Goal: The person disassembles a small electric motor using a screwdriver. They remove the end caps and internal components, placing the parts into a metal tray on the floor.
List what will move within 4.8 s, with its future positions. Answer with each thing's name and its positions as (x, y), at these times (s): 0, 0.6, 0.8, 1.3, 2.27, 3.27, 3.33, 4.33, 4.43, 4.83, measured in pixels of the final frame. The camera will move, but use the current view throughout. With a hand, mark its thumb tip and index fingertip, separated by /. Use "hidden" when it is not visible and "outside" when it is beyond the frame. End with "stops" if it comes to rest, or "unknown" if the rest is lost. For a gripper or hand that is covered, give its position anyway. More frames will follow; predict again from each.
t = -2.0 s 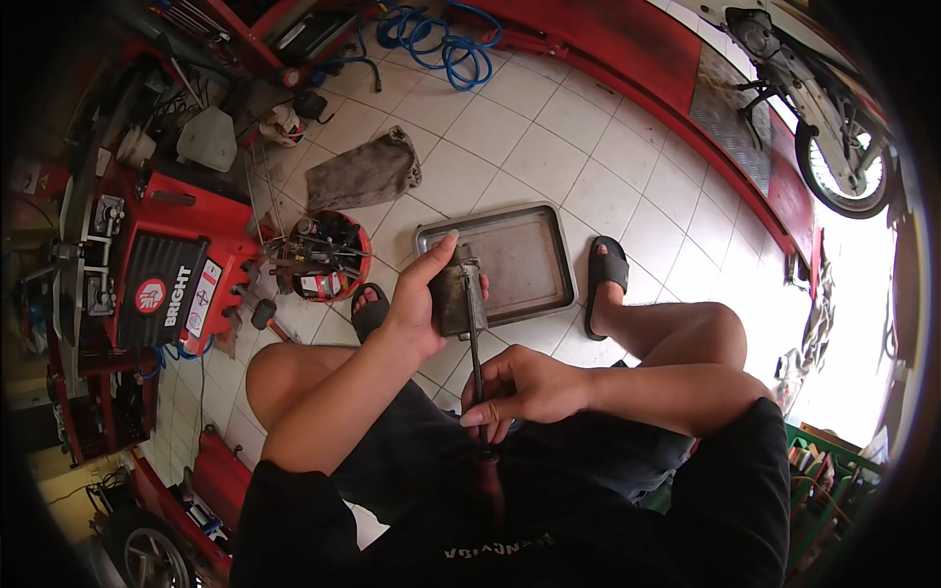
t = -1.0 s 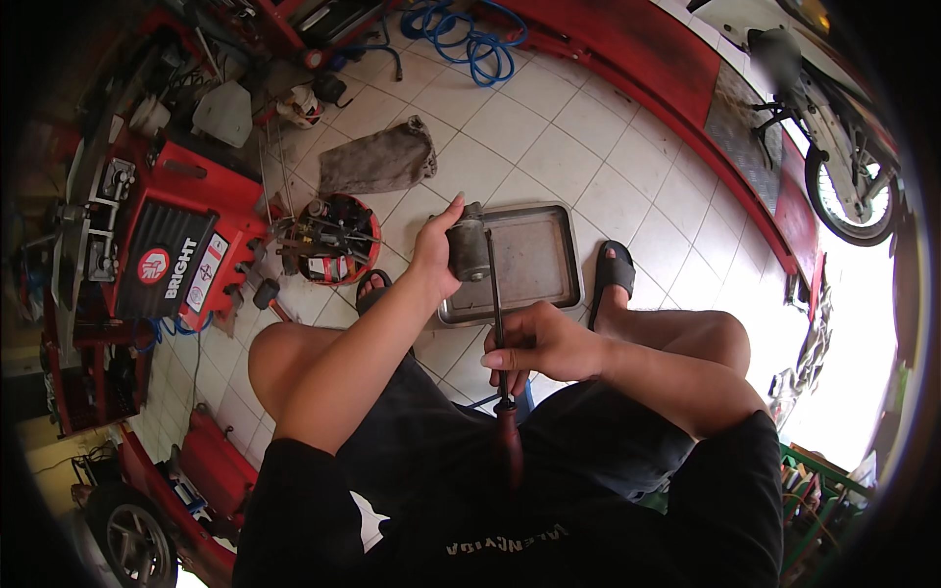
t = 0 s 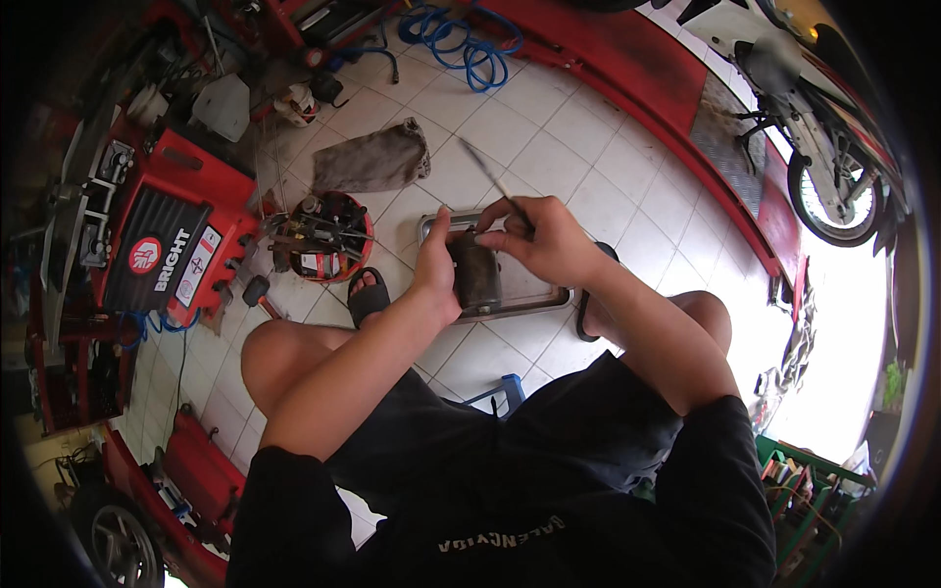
long red-handled screwdriver: (515, 210) (482, 325) (477, 325) (549, 227) (551, 276) (550, 261) (551, 263) (536, 186) (544, 189) (625, 164)
cylindrical metal motor body: (475, 273) (404, 205) (413, 211) (427, 212) (450, 223) (458, 236) (459, 236) (502, 218) (506, 216) (521, 210)
cast metal motor end cap: (463, 237) (382, 156) (394, 164) hidden hidden (459, 183) (459, 182) (481, 185) (483, 185) (490, 186)
left hand: (441, 209)/(480, 233) (347, 157)/(395, 161) (365, 156)/(409, 169) (392, 140)/(430, 148) (450, 154)/(471, 183) (457, 173)/(462, 190) (457, 173)/(461, 189) (525, 191)/(528, 210) (525, 187)/(531, 206) (515, 159)/(507, 182)
right hand: (490, 242)/(488, 228) (462, 306)/(470, 311) (452, 307)/(461, 312) (536, 193)/(526, 204) (536, 219)/(517, 235) (553, 222)/(530, 231) (553, 224)/(530, 233) (515, 187)/(491, 188) (522, 191)/(499, 189) (629, 150)/(595, 152)

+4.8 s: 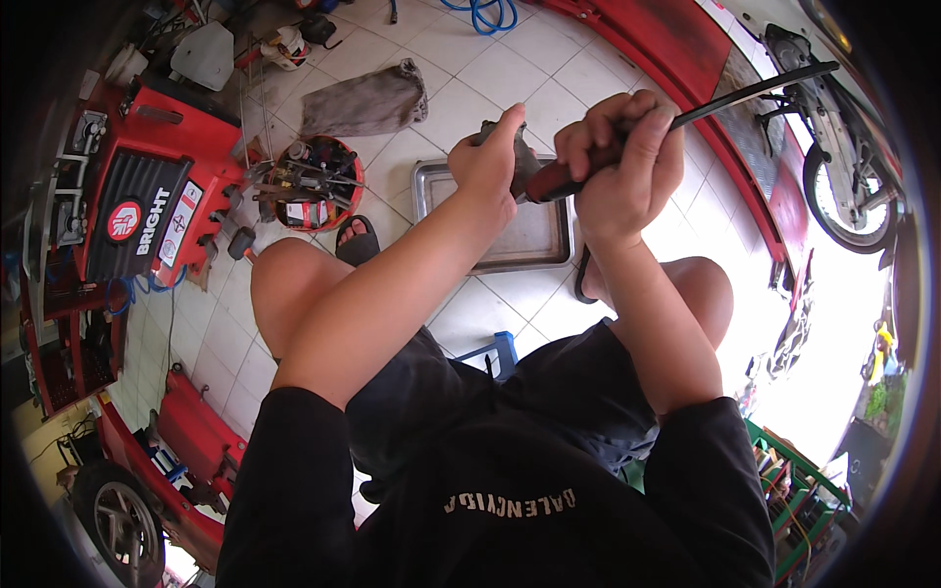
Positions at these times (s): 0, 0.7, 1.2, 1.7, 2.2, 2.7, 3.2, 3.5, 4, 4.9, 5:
long red-handled screwdriver: (654, 129) (595, 191) (662, 124) (552, 182) (548, 175) (520, 131) (505, 224) (510, 238) (514, 241) (502, 223) (501, 211)
cylindrical metal motor body: (522, 165) (509, 137) (515, 155) (470, 142) (502, 143) (476, 147) (410, 151) (401, 144) (400, 141) (406, 126) (417, 122)
cast metal motor end cap: (488, 135) (494, 127) (498, 121) (467, 94) (497, 100) (460, 114) (405, 99) (396, 95) (391, 92) (404, 70) (409, 65)
left hand: (519, 108)/(508, 132) (518, 120)/(526, 137) (492, 93)/(494, 119) (434, 71)/(474, 83) (465, 82)/(496, 92) (436, 81)/(464, 110) (376, 77)/(428, 96) (357, 77)/(418, 87) (353, 74)/(420, 85) (356, 49)/(419, 72) (372, 47)/(415, 69)
right hand: (662, 113)/(619, 110) (571, 196)/(533, 175) (689, 96)/(650, 92) (518, 172)/(504, 166) (496, 172)/(506, 167) (481, 177)/(514, 133) (518, 222)/(482, 255) (519, 233)/(485, 270) (522, 236)/(496, 277) (504, 230)/(495, 261) (504, 217)/(502, 238)

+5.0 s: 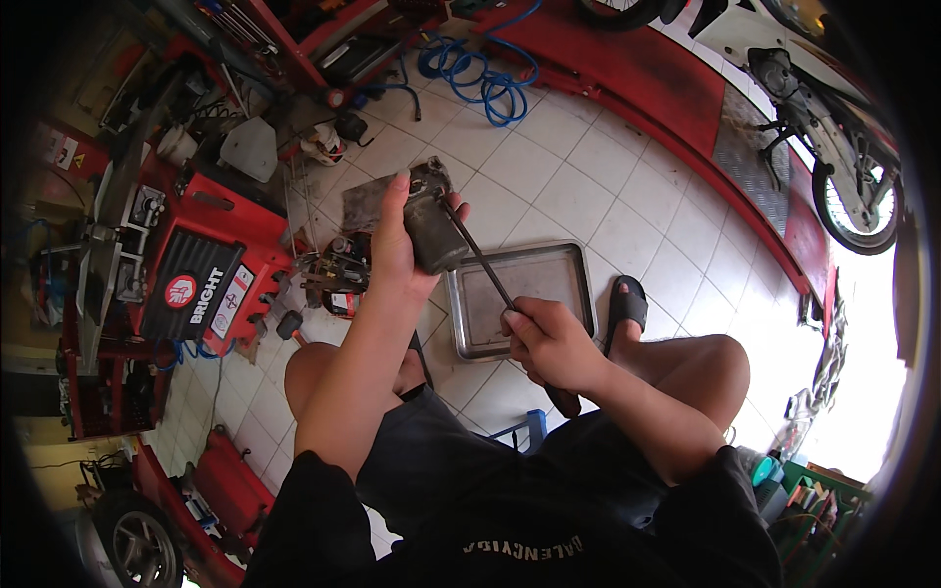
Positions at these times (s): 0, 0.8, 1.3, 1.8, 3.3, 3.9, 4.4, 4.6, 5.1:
long red-handled screwdriver: (510, 306) (503, 369) (514, 384) (511, 391) (510, 392) (514, 389) (564, 294) stops
cylindrical metal motor body: (435, 235) (469, 291) (469, 305) (472, 309) (469, 308) (471, 305) (485, 298) stops
cast metal motor end cap: (425, 187) (478, 247) (478, 260) (480, 263) (479, 262) (478, 259) (495, 255) (491, 247) (489, 249)
left hand: (393, 174)/(431, 187) (461, 220)/(490, 249) (460, 232)/(497, 267) (459, 234)/(501, 267) (458, 233)/(499, 269) (453, 230)/(498, 264) (473, 230)/(493, 246) (476, 226)/(498, 244) (467, 228)/(488, 244)
right hand: (512, 311)/(513, 328) (479, 396)/(496, 391) (503, 421)/(503, 406) (509, 418)/(507, 404) (491, 418)/(505, 411) (491, 400)/(495, 408) (527, 278)/(516, 287) (520, 268)/(510, 282) (524, 265)/(518, 271)

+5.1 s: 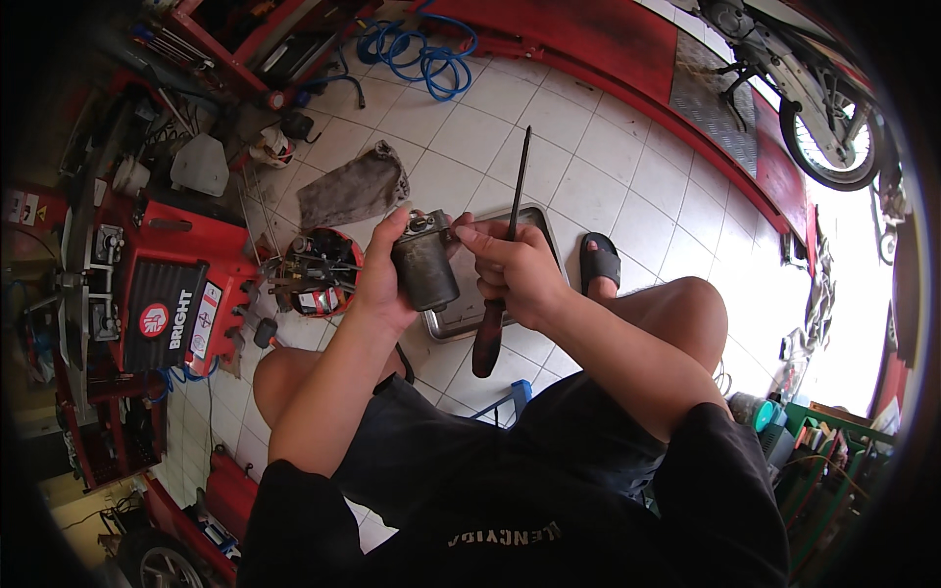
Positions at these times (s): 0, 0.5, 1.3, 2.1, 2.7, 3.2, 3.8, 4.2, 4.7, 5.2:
cylindrical metal motor body: (425, 272) (430, 280) (437, 281) (436, 284) (435, 283) (432, 283) (429, 286) stops
cast metal motor end cap: (426, 223) (430, 233) (439, 234) (442, 237) (441, 236) (436, 234) (432, 237) stops
left hand: (399, 207)/(425, 219) (401, 214)/(430, 222) (411, 217)/(436, 225) (414, 219)/(439, 226) (414, 220)/(439, 226) (410, 217)/(435, 225) (404, 222)/(432, 230) stops
right hand: (464, 235)/(461, 242) (457, 248)/(458, 251) (470, 248)/(470, 253) (469, 253)/(466, 252) (466, 254)/(466, 255) (467, 254)/(463, 252) (465, 255)/(462, 259) (464, 258)/(462, 259) stops

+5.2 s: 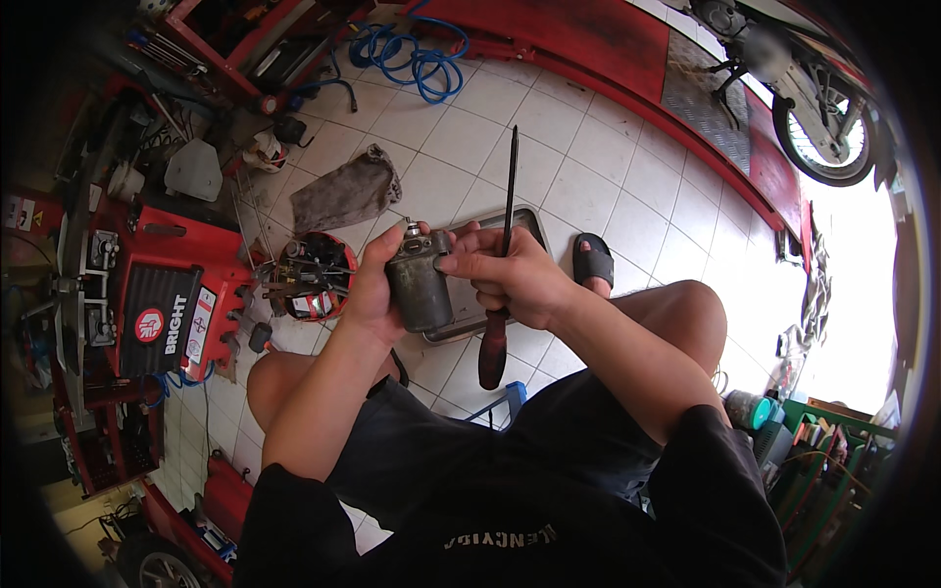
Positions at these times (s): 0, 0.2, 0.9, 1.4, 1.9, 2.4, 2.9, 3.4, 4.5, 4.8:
long red-handled screwdriver: (504, 257) (509, 256) (508, 253) (510, 253) (509, 255) (507, 256) (517, 250) (510, 320) (475, 265) (484, 260)
cylindrical metal motor body: (419, 293) (419, 290) (421, 289) (425, 288) (421, 287) (424, 288) (407, 278) (363, 238) (417, 254) (419, 248)
cast metal motor end cap: (421, 244) (420, 242) (423, 242) (426, 243) (423, 240) (425, 241) (402, 228) (345, 190) (398, 210) (399, 205)
left hand: (389, 227)/(424, 231) (388, 225)/(423, 229) (391, 221)/(429, 230) (394, 221)/(430, 230) (393, 222)/(428, 228) (392, 222)/(430, 230) (369, 207)/(417, 222) (310, 185)/(364, 189) (392, 190)/(402, 192) (387, 188)/(401, 188)
right hand: (452, 266)/(457, 264) (452, 265)/(462, 262) (456, 258)/(460, 259) (457, 258)/(460, 260) (457, 258)/(458, 259) (453, 258)/(459, 261) (463, 250)/(467, 254) (485, 304)/(493, 308) (409, 282)/(436, 262) (418, 276)/(443, 267)

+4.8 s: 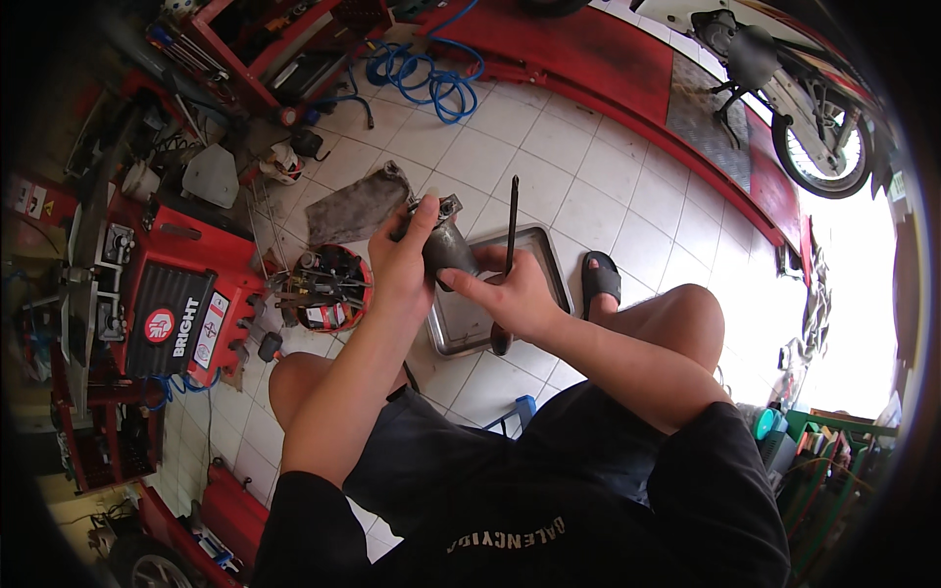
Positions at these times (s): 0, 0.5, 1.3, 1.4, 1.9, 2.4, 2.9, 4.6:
long red-handled screwdriver: (509, 269) (515, 293) (527, 316) (522, 325) (520, 332) (524, 325) (549, 230) (550, 255)
cylindrical metal motor body: (448, 256) (469, 277) (503, 297) (499, 305) (496, 313) (498, 311) (498, 225) (482, 272)
cast metal motor end cap: (431, 215) (328, 188) (316, 189) (322, 193) (330, 191) (343, 197) (378, 211) (408, 247)
left hand: (422, 197)/(431, 200) (269, 172)/(328, 162) (263, 170)/(320, 167) (271, 170)/(328, 169) (282, 170)/(333, 171) (295, 171)/(350, 178) (356, 151)/(378, 173) (455, 265)/(444, 232)
right hand: (449, 281)/(468, 276) (472, 290)/(482, 301) (497, 301)/(513, 314) (496, 306)/(511, 320) (493, 317)/(510, 328) (495, 310)/(509, 322) (509, 237)/(513, 239) (495, 301)/(484, 263)

